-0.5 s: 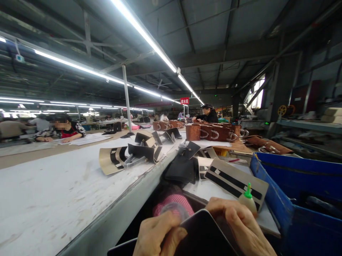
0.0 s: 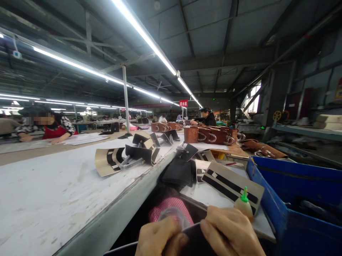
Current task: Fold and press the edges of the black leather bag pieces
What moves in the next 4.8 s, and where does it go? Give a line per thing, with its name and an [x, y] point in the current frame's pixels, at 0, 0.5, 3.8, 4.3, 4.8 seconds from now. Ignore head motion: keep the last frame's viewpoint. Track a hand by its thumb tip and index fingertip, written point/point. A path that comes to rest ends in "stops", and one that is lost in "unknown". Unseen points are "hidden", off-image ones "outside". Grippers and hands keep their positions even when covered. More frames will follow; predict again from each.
black leather bag panel with wrapped handle: [193, 243] [172, 243] hidden [178, 171] [178, 171]
right hand: [205, 223]/[202, 231] [172, 228]/[166, 212] unknown

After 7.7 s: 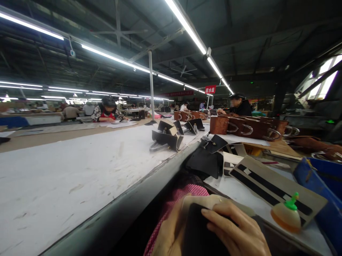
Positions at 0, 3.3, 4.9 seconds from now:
black leather bag panel with beige lining: [200, 228] [211, 244] [203, 236]
right hand: [211, 220]/[201, 212] [214, 214]/[217, 225] [210, 200]/[209, 201]

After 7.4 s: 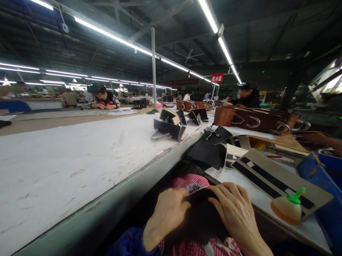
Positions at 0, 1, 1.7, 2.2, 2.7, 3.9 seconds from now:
black leather bag panel with beige lining: [200, 217] [196, 211] [197, 220] [204, 224] [207, 227] [197, 211]
left hand: [186, 201]/[186, 203] [176, 195]/[180, 207] [178, 207]/[178, 205] [185, 216]/[186, 211] [188, 224]/[192, 214] [173, 191]/[179, 191]
right hand: [210, 192]/[209, 190] [196, 228]/[200, 235] [207, 200]/[208, 206] [208, 200]/[207, 209] [206, 201]/[199, 198] [219, 216]/[226, 236]

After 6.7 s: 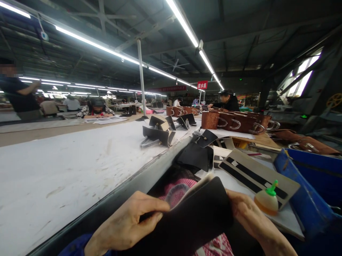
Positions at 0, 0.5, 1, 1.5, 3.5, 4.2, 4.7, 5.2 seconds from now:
black leather bag panel with beige lining: [192, 219] [196, 219] [203, 218] [212, 222] [222, 228] [228, 232] [223, 227] [219, 224]
left hand: [156, 213]/[170, 210] [161, 212]/[183, 205] [165, 201]/[174, 204] [190, 204]/[197, 202] unknown
right hand: [242, 200]/[212, 200] [221, 190]/[224, 199] [232, 196]/[232, 192] [236, 198]/[239, 202] [240, 201]/[239, 215] [240, 205]/[243, 222] [241, 205]/[242, 221] [231, 213]/[231, 201]

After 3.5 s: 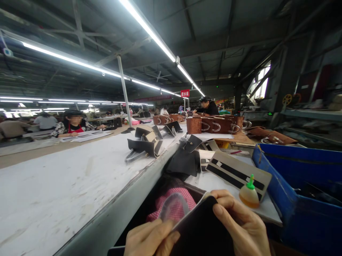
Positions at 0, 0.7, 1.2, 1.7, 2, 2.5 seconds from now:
black leather bag panel with beige lining: [200, 233] [203, 236] [199, 232] [195, 230] [195, 238] [148, 230]
right hand: [213, 203]/[214, 216] [213, 206]/[217, 222] [212, 206]/[215, 221] [202, 216]/[205, 204] [206, 196]/[202, 218] [177, 221]/[187, 225]

